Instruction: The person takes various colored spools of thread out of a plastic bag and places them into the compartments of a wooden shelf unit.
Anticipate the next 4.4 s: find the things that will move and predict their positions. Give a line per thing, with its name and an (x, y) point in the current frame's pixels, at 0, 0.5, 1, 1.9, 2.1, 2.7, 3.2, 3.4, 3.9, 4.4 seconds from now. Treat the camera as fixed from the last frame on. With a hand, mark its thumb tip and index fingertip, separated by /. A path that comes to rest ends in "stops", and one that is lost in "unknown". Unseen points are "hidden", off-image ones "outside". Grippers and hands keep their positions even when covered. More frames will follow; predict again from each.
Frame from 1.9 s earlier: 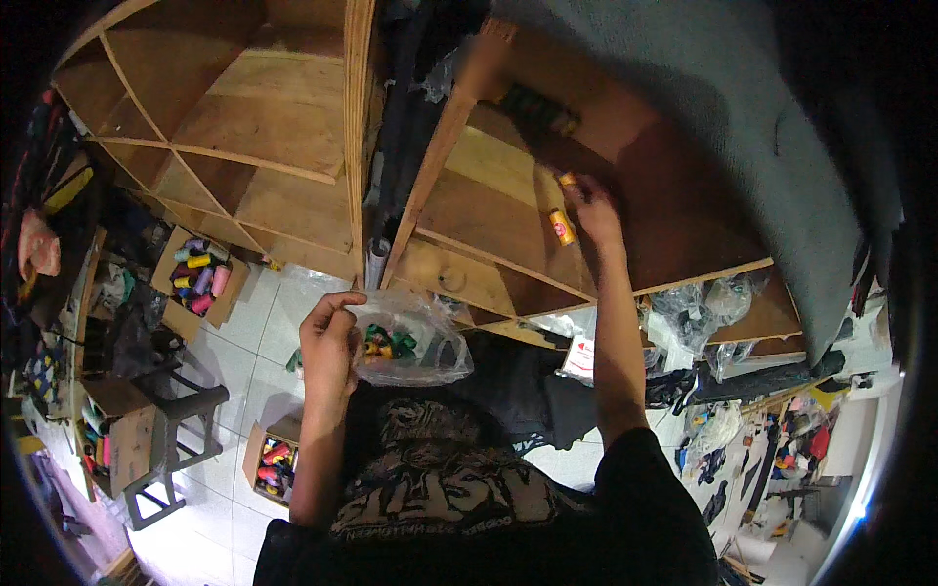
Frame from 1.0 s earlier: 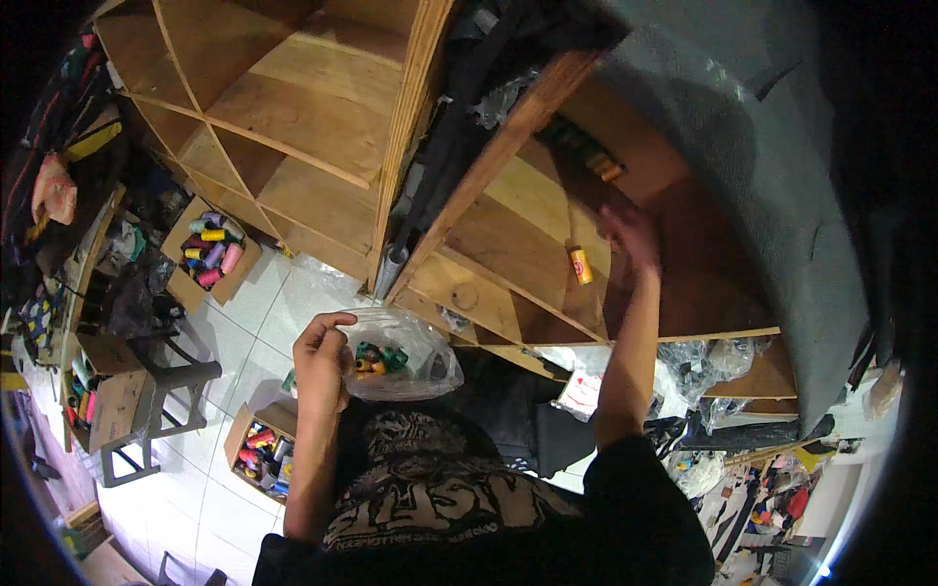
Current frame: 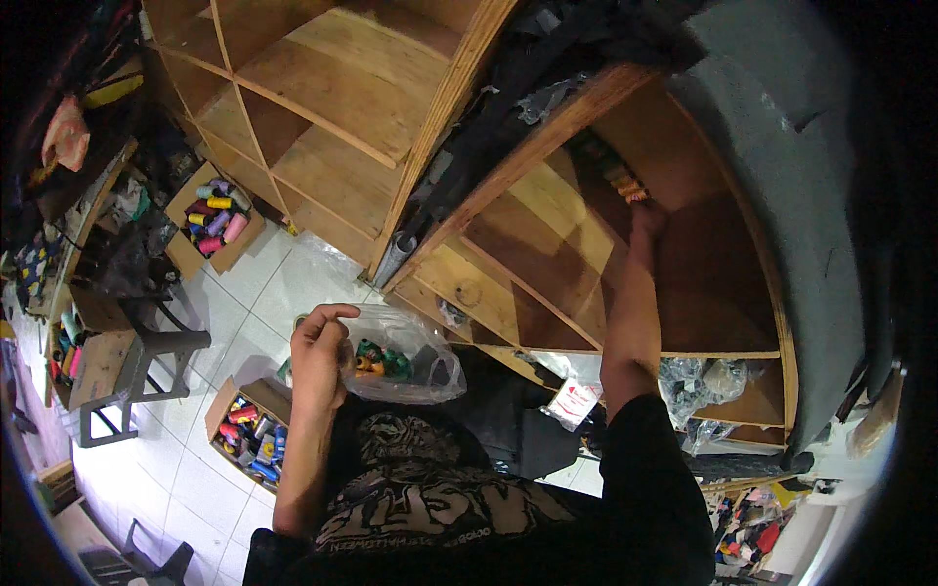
clear plastic bag of spools: (402, 356) (406, 344) (413, 351) (401, 366) (420, 352) (421, 348) (418, 342) (417, 343) (400, 348) (394, 342)
teal thread spool: hidden hidden hidden hidden (429, 349) (584, 262) (644, 226) (659, 216) (645, 207) (647, 207)
blue thread spool: hidden hidden hidden hidden (407, 352) (521, 267) (581, 222) stops
green thread spool: hidden hidden hidden (361, 346) (414, 331) (573, 232) (570, 247) stops
left hand: (339, 321)/(352, 315) (346, 319)/(360, 305) (382, 319)/(400, 307) (341, 305)/(361, 291) (362, 290)/(382, 279) (369, 290)/(388, 282) (362, 292)/(378, 282) (360, 289)/(374, 283) (335, 307)/(349, 299) (329, 305)/(343, 295)
right hand: (631, 197)/(639, 198) (563, 277)/(545, 258) (343, 358)/(338, 342) (353, 363)/(351, 335) (407, 383)/(405, 337) (562, 239)/(590, 209) (662, 220)/(650, 223) (661, 213)/(660, 213) (641, 204)/(652, 209) (631, 202)/(637, 199)

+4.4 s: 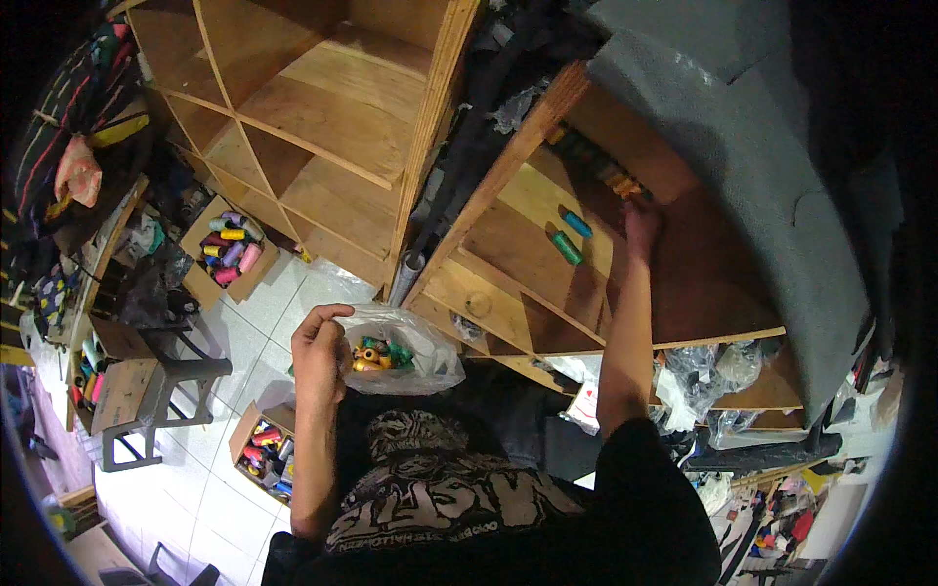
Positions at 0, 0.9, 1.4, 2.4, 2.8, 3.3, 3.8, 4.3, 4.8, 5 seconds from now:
clear plastic bag of spools: (400, 353) (397, 355) (384, 348) (395, 352) (366, 351) (362, 349) (383, 362) (368, 350) (384, 357) (391, 359)
blue thread spool: (577, 224) (653, 213) stops
left hand: (336, 322)/(349, 313) (333, 322)/(346, 310) (317, 319)/(328, 312) (329, 308)/(342, 309) (298, 323)/(310, 314) (295, 321)/(308, 312) (314, 331)/(326, 321) (305, 329)/(318, 319) (342, 327)/(356, 315) (342, 326)/(358, 317)
right hand: (624, 197)/(630, 193) (637, 206)/(650, 210) (638, 201)/(654, 205) (557, 151)/(574, 145) (529, 128)/(544, 125) (530, 137)/(544, 136) (529, 142)/(540, 142) (508, 235)/(502, 233) (343, 364)/(339, 355) (344, 371)/(345, 365)

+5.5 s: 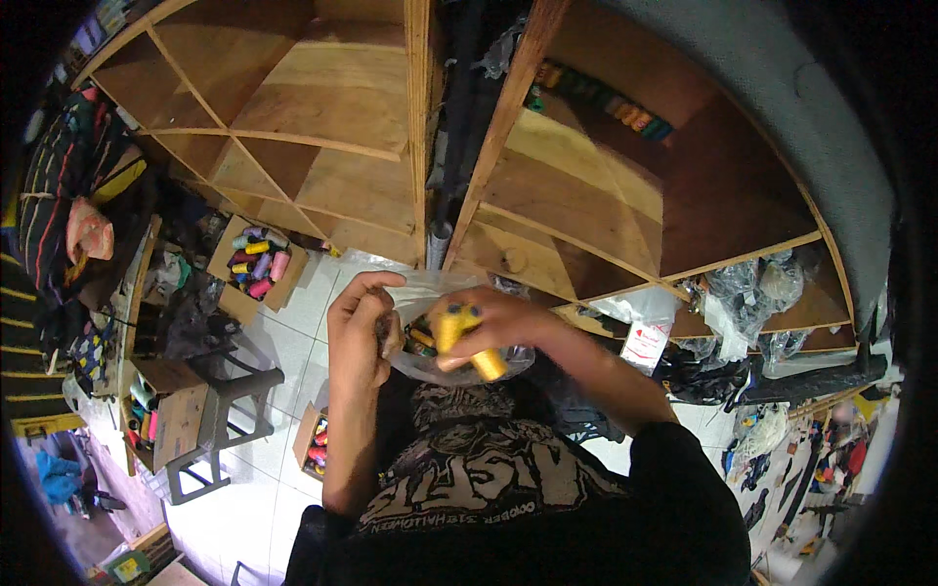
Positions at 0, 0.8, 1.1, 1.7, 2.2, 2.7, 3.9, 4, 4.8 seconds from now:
clear plastic bag of spools: (454, 330) (438, 319) (430, 319) (417, 321) (405, 314) (409, 313) (412, 306) (417, 306) (399, 307)
yellow thread spool: (448, 331) (557, 153) stops
yellow thread spool: (469, 315) (584, 164) (590, 139) (592, 146) stops
orange thread spool: (488, 362) (569, 240) (592, 200) stops
left hand: (382, 298)/(399, 285) (364, 290)/(376, 281) (352, 296)/(365, 287) (328, 305)/(343, 297) (316, 303)/(331, 299) (324, 299)/(338, 293) (342, 281)/(354, 277) (343, 280)/(354, 274) (324, 285)/(336, 283)
right hand: (451, 358)/(447, 330) (558, 178)/(583, 146) (560, 161)/(587, 132) unknown

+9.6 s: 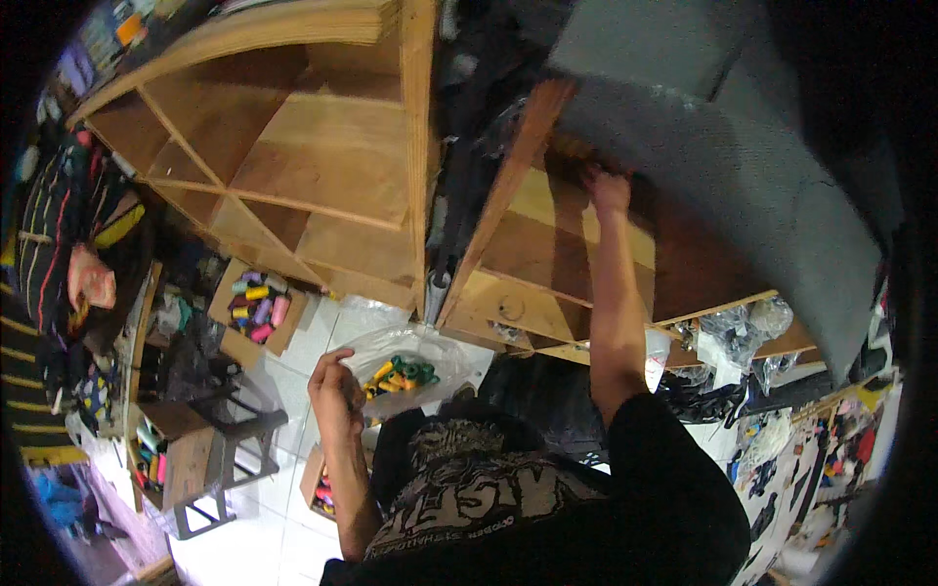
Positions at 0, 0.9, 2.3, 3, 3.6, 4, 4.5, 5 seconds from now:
clear plastic bag of spools: (406, 374) (434, 400) (394, 415) (498, 407) (542, 405) (528, 396) (502, 385) (508, 391)
green thread spool with label: hidden hidden hidden hidden hidden (597, 289) (575, 215) (573, 216)
green thread spool: hidden hidden hidden hidden (506, 394) (614, 309) (585, 242) (582, 239)
left hand: (335, 359)/(349, 353) (415, 379)/(428, 365) (488, 386)/(501, 384) (484, 376)/(502, 371) (517, 359)/(532, 363) (505, 358)/(521, 357) (469, 346)/(481, 345) (472, 357)/(484, 354)
right hand: (591, 162)/(592, 160) (390, 427)/(384, 404) (357, 432)/(354, 398) (417, 394)/(419, 368) (500, 422)/(499, 386) (596, 327)/(612, 284) (566, 248)/(592, 218) (562, 242)/(593, 205)

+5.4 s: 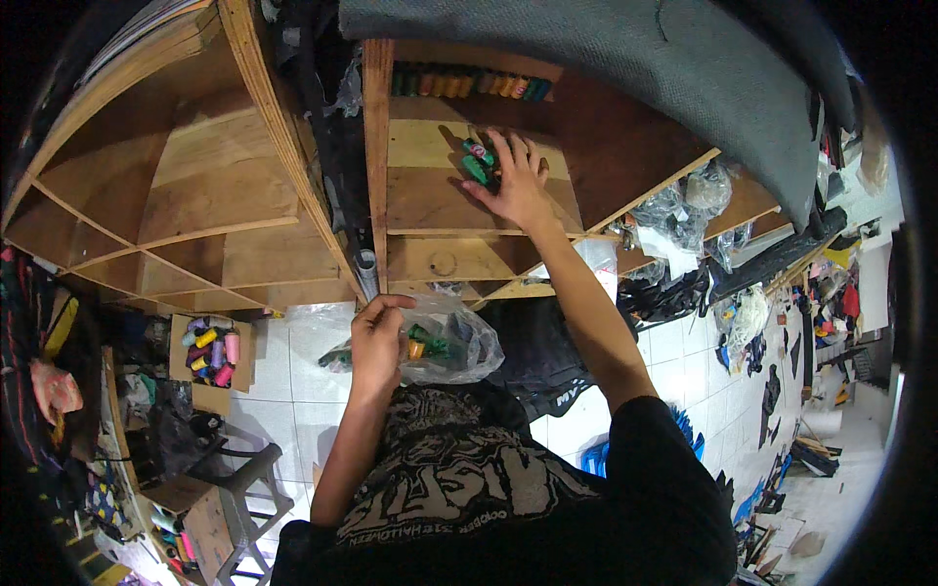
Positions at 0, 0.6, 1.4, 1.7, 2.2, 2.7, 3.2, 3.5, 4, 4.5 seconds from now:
clear plastic bag of spools: (443, 338) (438, 337) (418, 331) (410, 329) (419, 328) (418, 326) (410, 328) (413, 328) (424, 327) hidden
green thread spool with label: (479, 151) (499, 143) (506, 146) (506, 146) (508, 146) (507, 98) hidden hidden hidden hidden
green thread spool: hidden hidden (521, 169) (521, 169) (521, 169) (521, 169) (521, 169) (521, 169) (538, 150) (499, 91)
left hand: (400, 314)/(411, 307) (389, 313)/(402, 308) (364, 327)/(376, 318) (356, 329)/(366, 319) (366, 325)/(375, 314) (364, 324)/(375, 314) (358, 328)/(367, 319) (359, 327)/(370, 318) (370, 317)/(381, 310) unknown
right hand: (467, 187)/(493, 134) (475, 183)/(490, 160) (477, 85)/(484, 82) (468, 86)/(479, 80) (503, 139)/(514, 134) (508, 91)/(508, 83) (497, 91)/(501, 78) (520, 87)/(523, 87) (541, 140)/(547, 143) (507, 93)/(511, 88)

